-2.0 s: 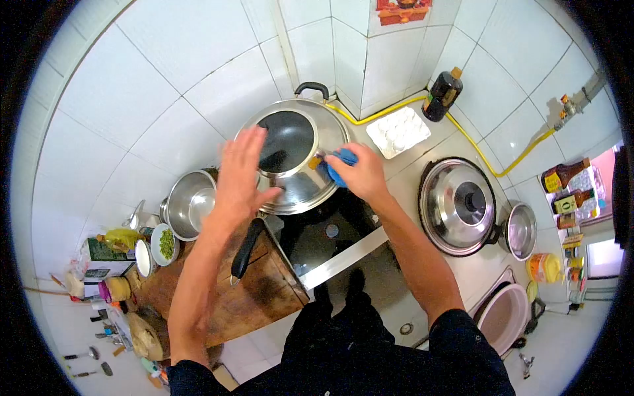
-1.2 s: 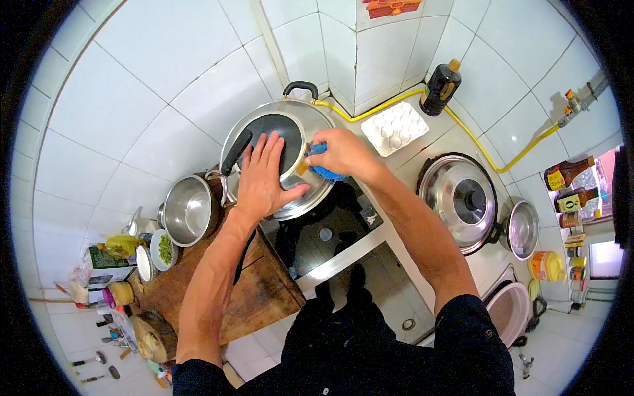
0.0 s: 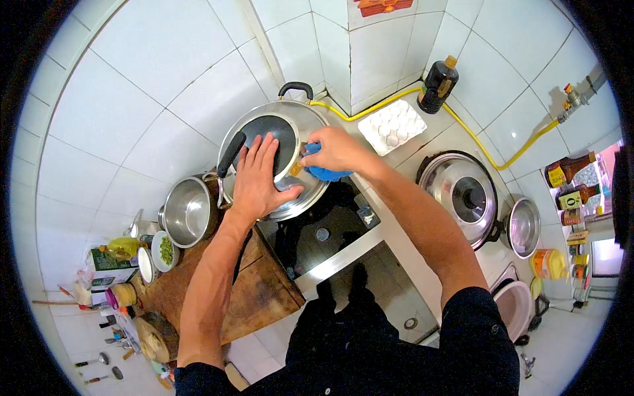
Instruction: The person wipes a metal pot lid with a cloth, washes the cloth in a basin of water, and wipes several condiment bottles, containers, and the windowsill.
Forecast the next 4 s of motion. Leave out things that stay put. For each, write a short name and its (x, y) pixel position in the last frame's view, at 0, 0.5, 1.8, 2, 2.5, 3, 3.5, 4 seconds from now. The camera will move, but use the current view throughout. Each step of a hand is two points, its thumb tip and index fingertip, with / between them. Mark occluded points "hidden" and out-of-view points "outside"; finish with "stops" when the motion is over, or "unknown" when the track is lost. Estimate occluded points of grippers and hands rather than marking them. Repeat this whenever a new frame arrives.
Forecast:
steel wok lid with glass center and black handle: (276, 157) (275, 157) (277, 159) (277, 158) (277, 160) (273, 160) (278, 162) (134, 257)
blue cloth: (322, 166) (318, 167) (322, 172) (327, 170) (322, 176) (336, 176) (368, 231) (373, 281)
left hand: (296, 189)/(275, 140) (297, 189)/(275, 141) (299, 189)/(277, 140) (298, 189)/(277, 140) (299, 189)/(276, 141) (282, 193)/(262, 149) (239, 149)/(229, 151) (105, 306)/(109, 319)
right hand: (303, 165)/(311, 151) (301, 166)/(305, 151) (301, 170)/(310, 155) (305, 168)/(306, 152) (301, 169)/(308, 157) (312, 161)/(319, 159) (362, 207)/(361, 209) (363, 263)/(362, 263)

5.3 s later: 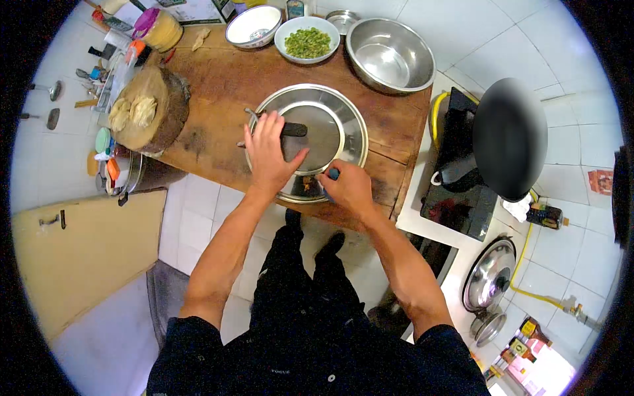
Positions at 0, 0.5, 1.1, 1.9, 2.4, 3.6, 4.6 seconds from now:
blue cloth: (334, 174) (327, 172) (334, 176) (322, 170) (316, 168) stops
left hand: (301, 150)/(280, 117) (303, 150)/(285, 119) (302, 149)/(286, 120) (300, 131)/(305, 112) stops
right hand: (319, 176)/(329, 171) (317, 177)/(327, 173) (318, 180)/(327, 172) (313, 170)/(321, 168) (310, 172)/(316, 167) (303, 170)/(314, 168) (302, 168)/(314, 168)

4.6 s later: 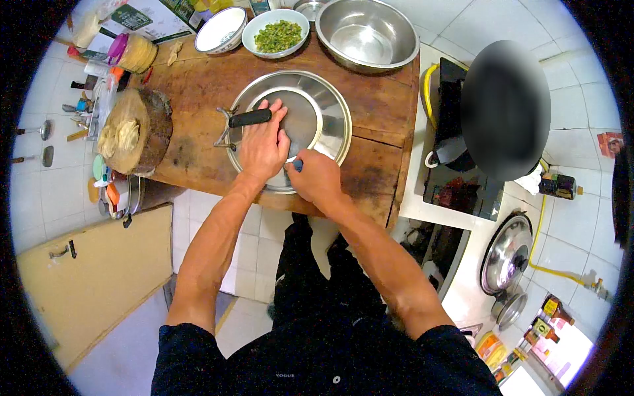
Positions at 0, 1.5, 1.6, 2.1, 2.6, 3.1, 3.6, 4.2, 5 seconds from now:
blue cloth: (298, 165) (305, 168) (304, 168) (297, 166) (297, 169) (309, 180) (330, 192) (331, 195) (335, 193)
left hand: (281, 132)/(283, 110) (280, 132)/(283, 110) (280, 132)/(283, 110) (281, 131)/(283, 108) (281, 131)/(283, 108) (279, 129)/(282, 110) (299, 187)/(270, 169) (296, 170)/(286, 169) (281, 176)/(280, 176)
right hand: (287, 167)/(301, 165) (293, 169)/(304, 168) (293, 170)/(303, 168) (287, 168)/(298, 165) (289, 169)/(299, 166) (296, 166)/(308, 167) (323, 170)/(329, 174) (325, 174)/(331, 176) (331, 171)/(335, 174)

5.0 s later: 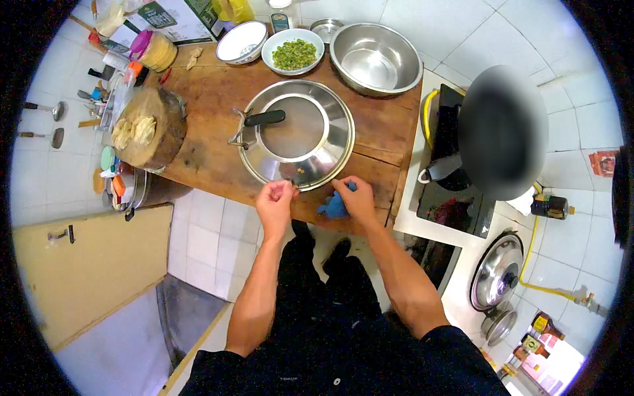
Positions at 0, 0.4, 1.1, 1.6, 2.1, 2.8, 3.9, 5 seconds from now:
steel wok lid with glass center and black handle: (296, 133) (296, 133) (296, 133) (296, 133) (296, 133) (295, 132) (283, 129) (259, 107)
blue cloth: (336, 204) (337, 207) (342, 197) (347, 190) (331, 208) (302, 169) (323, 194) (317, 183)
left hand: (288, 184)/(287, 184) (266, 243)/(266, 244) (265, 368)/(267, 367) (260, 371)/(261, 371) (260, 349)/(260, 348) (270, 154)/(257, 124) (244, 145)/(224, 145) (215, 154)/(194, 153)
right hand: (334, 183)/(337, 186) (334, 184)/(337, 187) (335, 176)/(340, 180) (336, 170)/(339, 171) (331, 216)/(329, 196) (303, 170)/(303, 154) (317, 176)/(320, 165) (313, 157)/(312, 139)

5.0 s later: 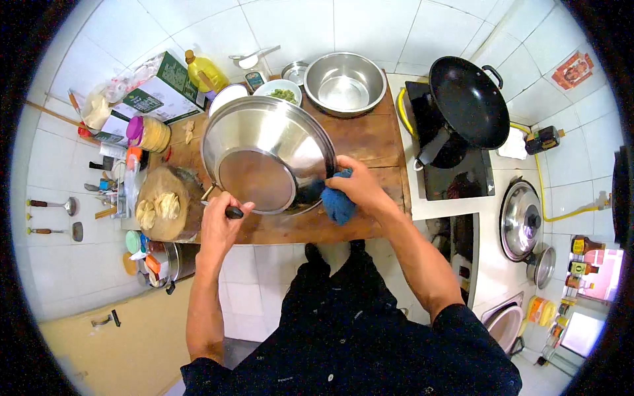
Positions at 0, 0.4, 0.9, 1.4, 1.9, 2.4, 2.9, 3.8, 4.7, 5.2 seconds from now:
steel wok lid with glass center and black handle: (267, 158) (263, 202) (263, 188) (263, 187) (262, 188) (262, 187) (262, 188) (263, 188) (263, 187) (255, 176)
blue cloth: (338, 202) (324, 215) (292, 186) (275, 229) (287, 194) (277, 208) (277, 216) (272, 218) (270, 206) (377, 176)
left hand: (250, 206)/(231, 210) (243, 204)/(236, 214) (255, 207)/(233, 179) (257, 207)/(231, 174) (256, 209)/(229, 175) (257, 206)/(231, 170) (257, 209)/(231, 173) (255, 209)/(233, 173) (256, 207)/(233, 172) (244, 193)/(220, 164)
right hand: (328, 183)/(321, 169) (319, 197)/(324, 190) (290, 190)/(299, 174) (278, 226)/(277, 212) (286, 194)/(287, 185) (277, 205)/(280, 199) (280, 212)/(283, 203) (275, 215)/(277, 204) (277, 209)/(275, 196) (379, 175)/(387, 166)

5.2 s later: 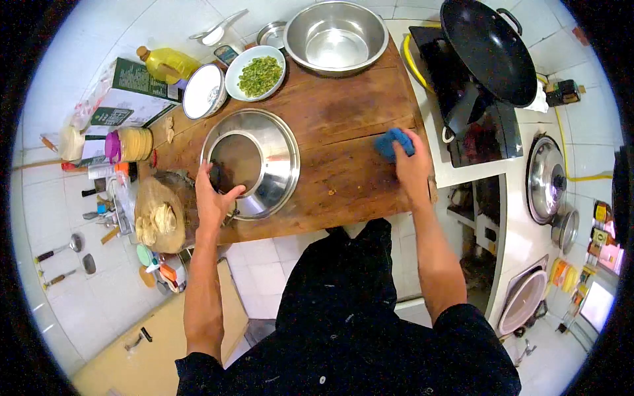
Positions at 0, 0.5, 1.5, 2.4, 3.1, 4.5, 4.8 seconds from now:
blue cloth: (392, 144) (292, 245) (303, 219) (316, 196) (313, 205) (248, 222) (238, 227)
left hand: (239, 189)/(204, 163) (290, 232)/(303, 228) (290, 255)/(297, 263) (360, 355)/(363, 354) (349, 346)/(349, 343) (217, 196)/(205, 185) (219, 194)/(206, 185)
right hand: (395, 143)/(402, 131) (299, 249)/(288, 235) (315, 219)/(298, 211) (316, 202)/(306, 184) (320, 205)/(305, 196) (262, 235)/(248, 230) (248, 234)/(236, 230)

